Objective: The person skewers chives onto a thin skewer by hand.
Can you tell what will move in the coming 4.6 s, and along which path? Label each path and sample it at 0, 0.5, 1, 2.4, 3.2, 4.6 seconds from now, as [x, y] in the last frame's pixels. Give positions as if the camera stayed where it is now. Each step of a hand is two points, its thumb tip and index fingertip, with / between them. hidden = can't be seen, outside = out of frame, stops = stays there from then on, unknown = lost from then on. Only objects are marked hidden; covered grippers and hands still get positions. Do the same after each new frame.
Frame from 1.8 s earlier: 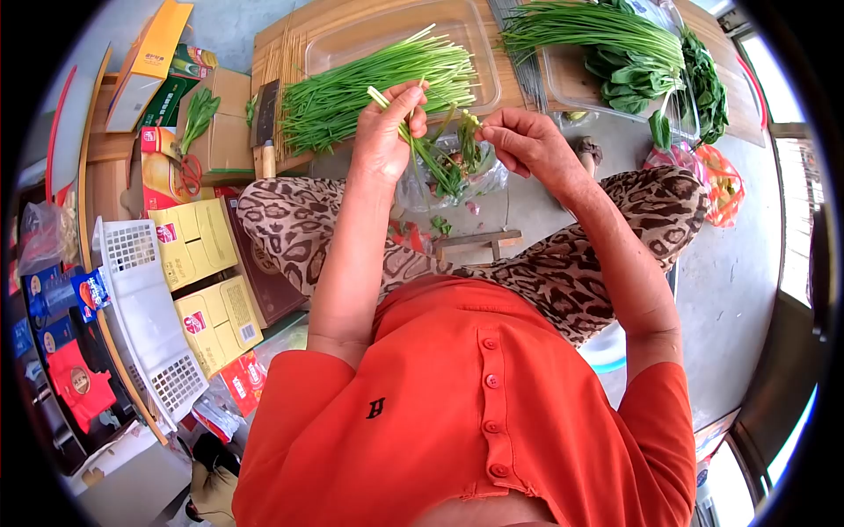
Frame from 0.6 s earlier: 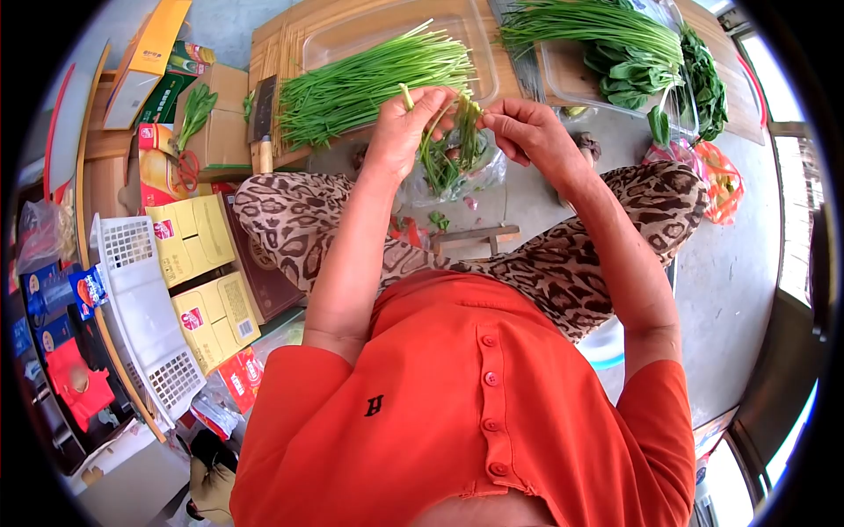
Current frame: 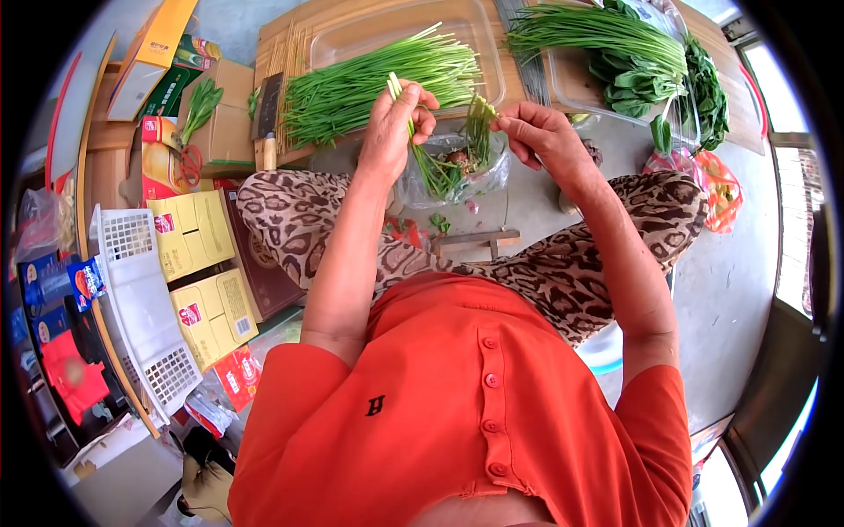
thin skewer threaded with chives: [484, 109] hidden hidden [474, 121] [473, 123] [484, 112]

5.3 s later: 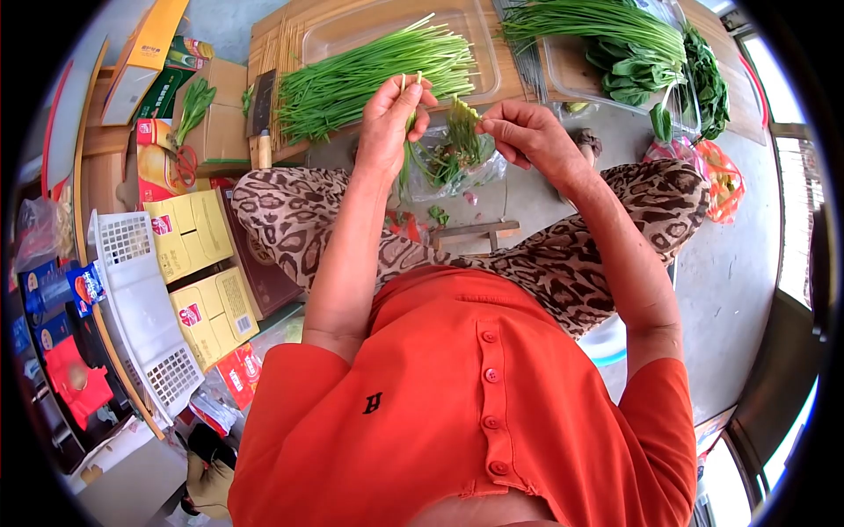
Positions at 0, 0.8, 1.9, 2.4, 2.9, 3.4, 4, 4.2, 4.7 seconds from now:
small bunch of chives: [406, 134] [404, 135] [391, 142] [408, 146] [403, 139] [411, 134] [412, 134] [412, 136] [405, 138]
left hand: [416, 85]/[428, 86] [415, 86]/[428, 87] [417, 92]/[425, 98] [435, 101]/[443, 99] [405, 83]/[417, 77] [407, 85]/[416, 82] stops

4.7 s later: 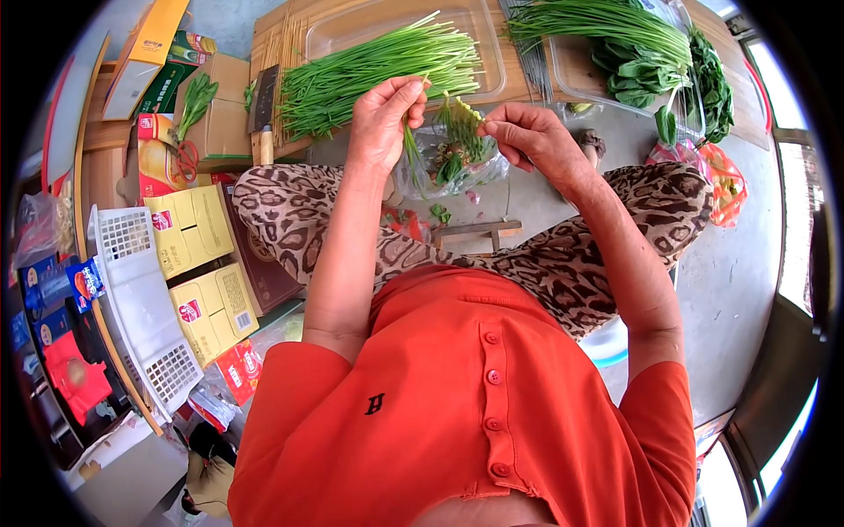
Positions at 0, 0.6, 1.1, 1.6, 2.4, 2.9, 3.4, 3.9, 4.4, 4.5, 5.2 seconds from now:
thin skewer threaded with chives: [462, 111] [463, 113] [464, 108] [473, 109] [478, 113] [476, 112] [520, 110] [524, 94] [515, 83] stops
small bunch of chives: [409, 136] [405, 138] [448, 120] hidden hidden hidden hidden hidden hidden hidden hidden
small bunch of chives: hidden hidden hidden hidden hidden hidden hidden hidden [402, 39] [424, 53] [402, 46]
left hand: [415, 85]/[424, 84] [418, 88]/[427, 89] [447, 97]/[457, 87] [465, 107]/[469, 106] [487, 120]/[490, 119] [466, 113]/[479, 112] [444, 84]/[449, 74] [443, 70]/[440, 62] [427, 47]/[420, 43] [446, 65]/[438, 61] [455, 81]/[450, 74]

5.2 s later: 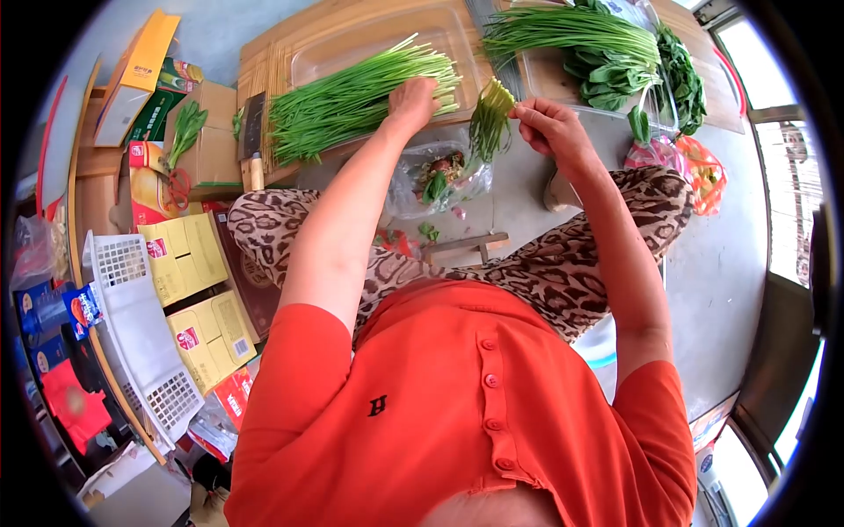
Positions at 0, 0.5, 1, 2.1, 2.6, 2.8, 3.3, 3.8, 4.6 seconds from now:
thin skewer threaded with chives: [496, 97] [502, 109] [483, 132] [365, 182] [355, 148] [348, 159] [378, 161] stops
small bunch of chives: [385, 70] [368, 66] [158, 158] [315, 159] [314, 162] [317, 168] [330, 177] stops
left hand: [436, 101]/[431, 95] [397, 71]/[387, 67] [127, 136]/[127, 122] [297, 110]/[305, 104] [303, 119]/[312, 112] [307, 125]/[314, 119] [311, 127]/[329, 117] stops
right hand: [520, 109]/[513, 119] [534, 123]/[526, 133] [529, 149]/[520, 163] [400, 194]/[409, 201] [388, 165]/[392, 167] [382, 176]/[387, 174] [415, 185]/[417, 183] stops

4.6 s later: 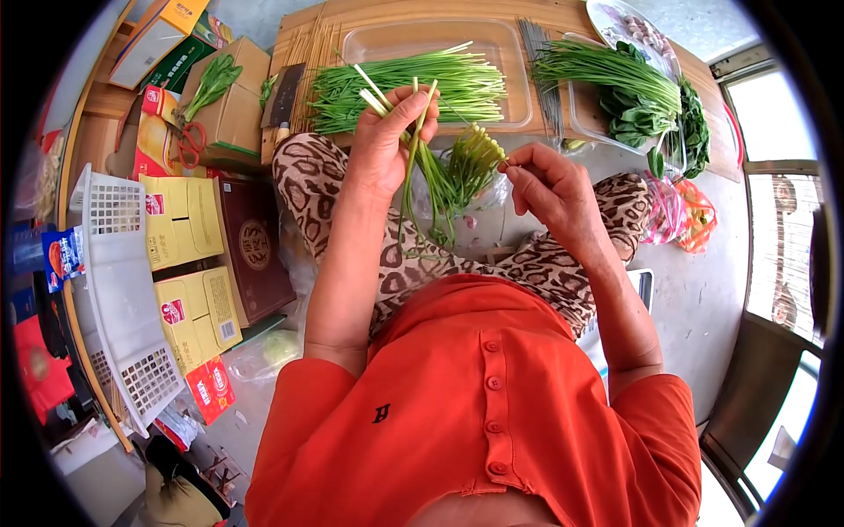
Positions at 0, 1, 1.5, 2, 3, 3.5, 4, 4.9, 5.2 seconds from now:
small bunch of chives: [418, 149] [410, 152] [410, 159] [423, 156] [417, 154] [415, 156] [413, 157] [404, 159] [404, 162]
left hand: [421, 97]/[431, 94] [431, 106]/[435, 104] [432, 112]/[436, 112] [445, 113]/[459, 110] [434, 103]/[439, 99] unknown
right hand: [514, 173]/[511, 175] [523, 183]/[520, 186] [517, 185]/[515, 194] [525, 171]/[515, 180] unknown

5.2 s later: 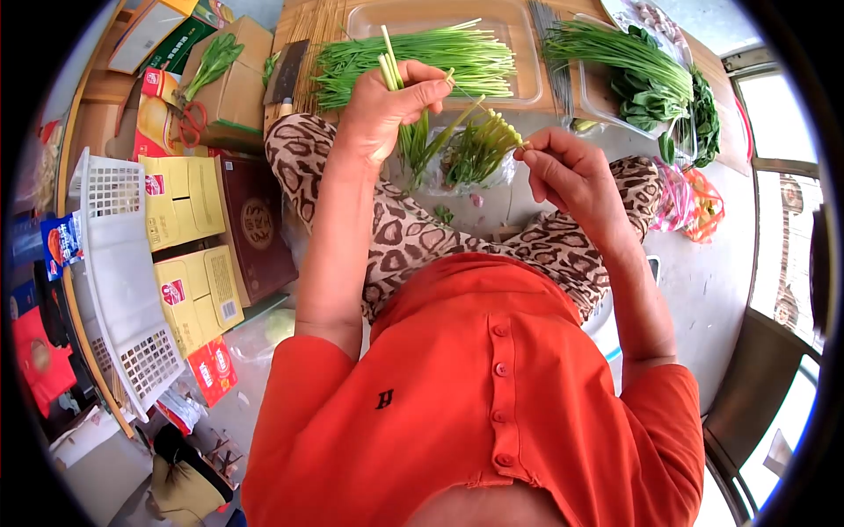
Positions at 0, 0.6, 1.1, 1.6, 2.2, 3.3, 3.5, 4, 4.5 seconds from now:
thin skewer threaded with chives: [497, 129] [484, 119] [526, 59] [506, 56] [500, 104] [493, 106] stops
small bunch of chives: [410, 132] [420, 135] [464, 127] [468, 146] [431, 113] [429, 119] [429, 118] [425, 123] [432, 133]
left hand: [442, 88]/[443, 84] [458, 101]/[457, 100] [485, 86]/[496, 115] [500, 96]/[508, 103] [445, 56]/[454, 57] [441, 60]/[452, 62] [442, 62]/[452, 64] [442, 65]/[451, 66] [462, 79]/[470, 85]
right hand: [530, 158]/[524, 166] [517, 143]/[511, 154] [544, 89]/[534, 93] [526, 85]/[524, 96] [535, 137]/[527, 141] [527, 138]/[523, 146] [527, 139]/[524, 146] [531, 144]/[528, 151] [527, 137]/[521, 144]

